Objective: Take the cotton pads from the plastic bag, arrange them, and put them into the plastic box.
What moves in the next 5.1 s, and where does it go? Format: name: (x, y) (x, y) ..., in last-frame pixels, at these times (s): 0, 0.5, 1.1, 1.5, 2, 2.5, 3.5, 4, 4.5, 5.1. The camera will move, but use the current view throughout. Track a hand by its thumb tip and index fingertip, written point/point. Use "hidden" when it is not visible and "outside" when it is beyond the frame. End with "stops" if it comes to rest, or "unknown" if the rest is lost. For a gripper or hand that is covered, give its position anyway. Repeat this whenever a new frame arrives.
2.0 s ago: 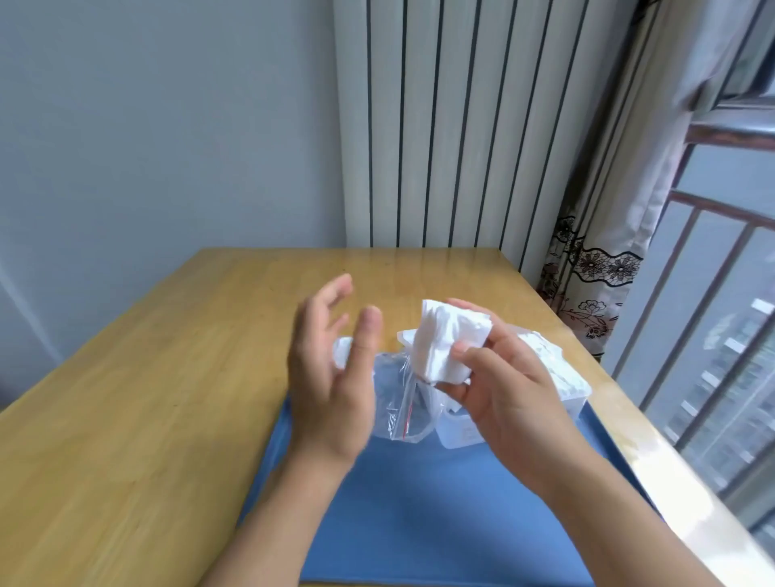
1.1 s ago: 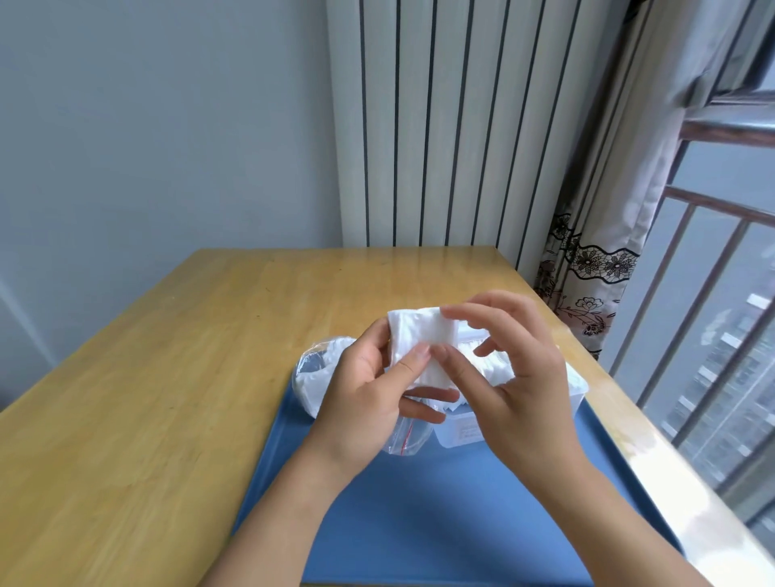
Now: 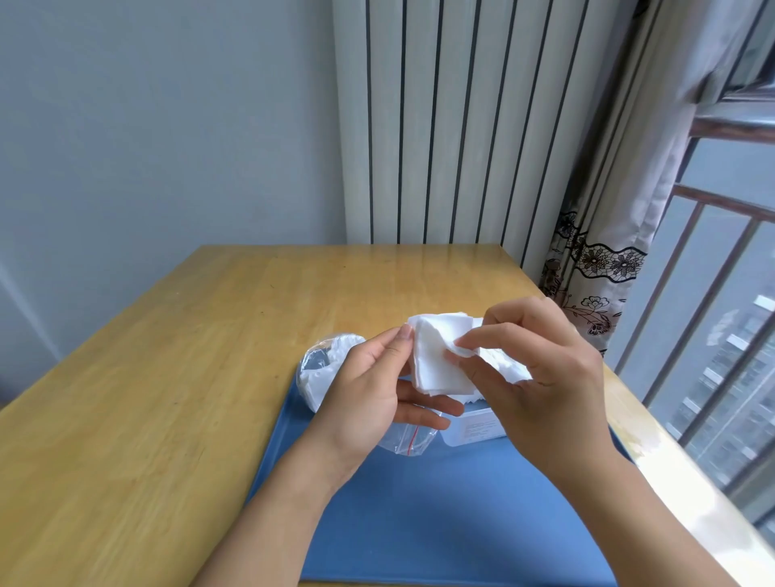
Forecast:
stack of white cotton pads: (443, 353) (441, 354) (440, 371) (449, 354) (453, 352) (451, 355) (440, 355) (442, 356) (514, 329) (504, 390)
left hand: (411, 327)/(453, 342) (414, 323)/(451, 343) (425, 340)/(444, 356) (420, 330)/(451, 337) (423, 339)/(448, 338) (446, 363)/(450, 346) (472, 387)/(447, 310) (467, 376)/(465, 318) (472, 373)/(470, 323) (475, 424)/(464, 434)
right hand: (464, 345)/(465, 344) (464, 344)/(465, 346) (440, 360)/(457, 358) (462, 341)/(460, 346) (462, 335)/(466, 342) (457, 336)/(469, 331) (472, 336)/(454, 275) (466, 330)/(445, 286) (499, 320)/(499, 337) (507, 393)/(539, 382)

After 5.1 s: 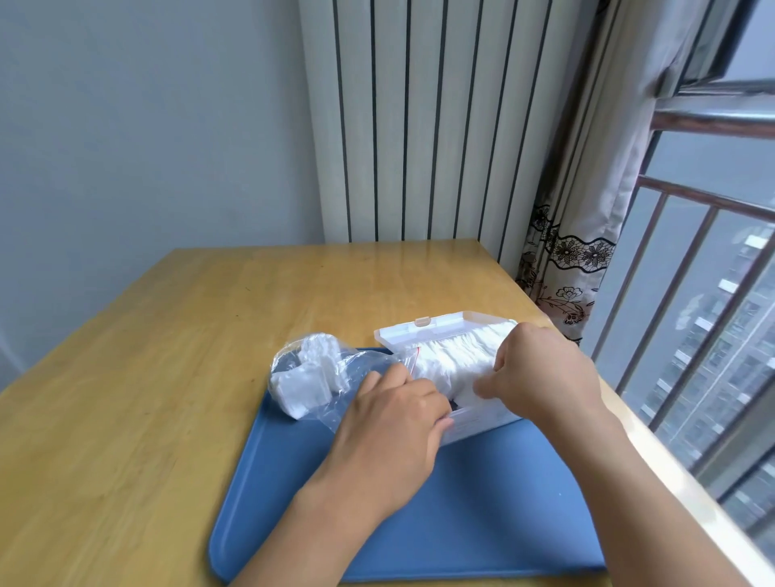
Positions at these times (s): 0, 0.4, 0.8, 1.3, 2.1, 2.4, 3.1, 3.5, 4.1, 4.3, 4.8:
stack of white cotton pads: (300, 390) (300, 390) (300, 390) (295, 393) (349, 401) (362, 398) (369, 380) (440, 355) (417, 355) (424, 356) (461, 360)
clear plastic zip bag: (339, 380) (339, 380) (339, 380) (340, 396) (368, 394) (379, 394) (378, 381) (354, 374) (307, 381) stops
left hand: (451, 418)/(441, 428) (447, 412)/(439, 425) (448, 415)/(443, 420) (308, 390)/(305, 377) (343, 359)/(352, 380) (357, 362)/(365, 374) (334, 344)/(342, 357) (289, 339)/(296, 350) (415, 349)/(415, 339) (419, 347)/(413, 358) (463, 428)/(439, 401)
right hand: (483, 385)/(513, 373) (458, 349)/(489, 351) (432, 366)/(489, 416) (366, 420)/(405, 432) (360, 393)/(357, 353) (360, 402)/(364, 378) (379, 386)/(389, 349) (442, 365)/(430, 352) (423, 347)/(401, 334) (410, 350)/(403, 342) (457, 330)/(493, 366)

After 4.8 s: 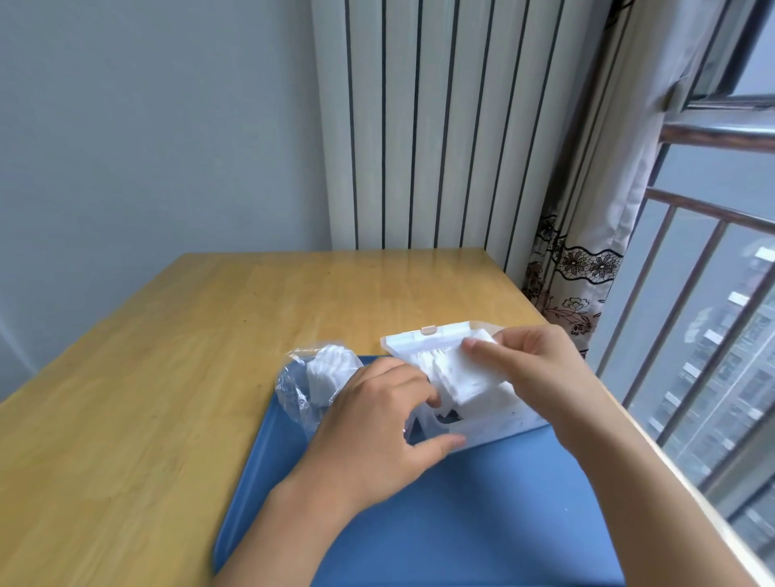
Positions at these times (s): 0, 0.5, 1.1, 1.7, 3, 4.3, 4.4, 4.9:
stack of white cotton pads: (467, 370) (468, 400) (472, 408) hidden hidden hidden hidden hidden
stack of white cotton pads: (332, 373) (332, 373) (332, 373) (332, 373) (355, 403) (377, 416) (377, 417) (447, 344)
clear plastic zip bag: (315, 392) (315, 392) (315, 392) (315, 392) (363, 420) (381, 411) (379, 410) (349, 388)
left hand: (469, 439)/(445, 411) (473, 440)/(465, 418) (463, 436)/(460, 418) (455, 426)/(450, 419) (335, 372)/(330, 391) (348, 349)/(358, 346) (350, 347)/(360, 347) (274, 340)/(274, 347)
right hand: (464, 341)/(500, 377) (466, 391)/(503, 397) (459, 374)/(465, 404) (459, 402)/(481, 430) (423, 438)/(394, 416) (414, 427)/(402, 398) (411, 429)/(397, 401) (424, 374)/(437, 339)

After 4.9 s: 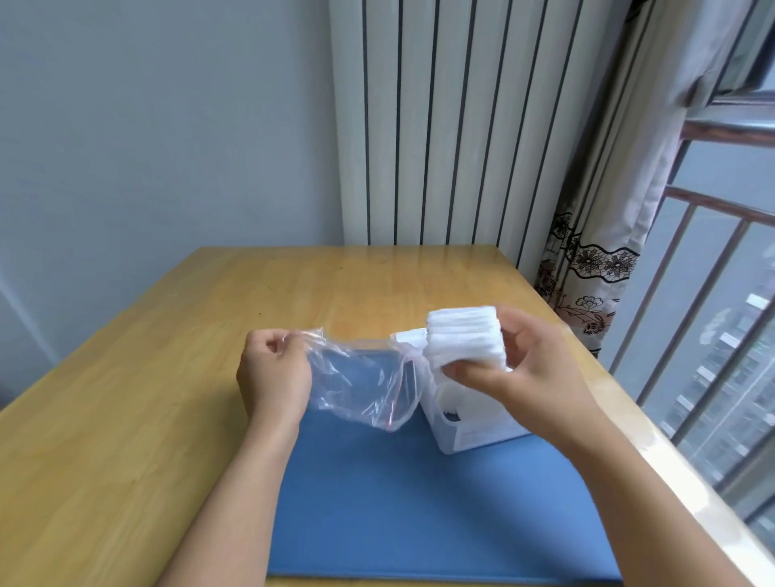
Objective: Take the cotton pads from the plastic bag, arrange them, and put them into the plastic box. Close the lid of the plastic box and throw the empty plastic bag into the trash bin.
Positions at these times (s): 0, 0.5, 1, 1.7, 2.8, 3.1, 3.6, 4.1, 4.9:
stack of white cotton pads: (465, 338) (476, 367) (479, 392) hidden hidden hidden hidden hidden hidden
clear plastic zip bag: (363, 381) (317, 403) stops
plastic box with hinged lid: (482, 403) (482, 403) (490, 383) (497, 371) (484, 384) (484, 384) (484, 384) (476, 395) (445, 377)
left hand: (291, 332)/(290, 339) (459, 401)/(440, 397) (488, 440)/(465, 424) (443, 409)/(433, 382) (476, 368)/(443, 301) (465, 357)/(437, 324) (428, 327)/(403, 304) (371, 302)/(423, 326) (428, 329)/(409, 312)
right hand: (439, 368)/(453, 333) (450, 363)/(514, 377) (468, 420)/(521, 403) (410, 395)/(396, 375) (497, 337)/(490, 315) (480, 357)/(486, 321) (552, 331)/(537, 347) (558, 319)/(520, 335) (472, 341)/(464, 333)

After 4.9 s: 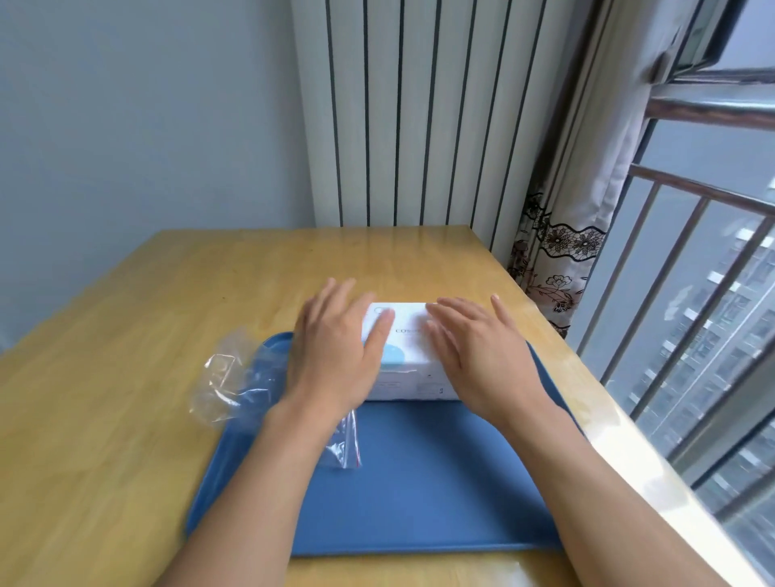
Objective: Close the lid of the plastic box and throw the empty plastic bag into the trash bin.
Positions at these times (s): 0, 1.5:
clear plastic zip bag: (248, 390) outside
plastic box with hinged lid: (408, 356) (520, 388)
left hand: (389, 308)/(373, 292) outside
right hand: (434, 319)/(428, 312) outside

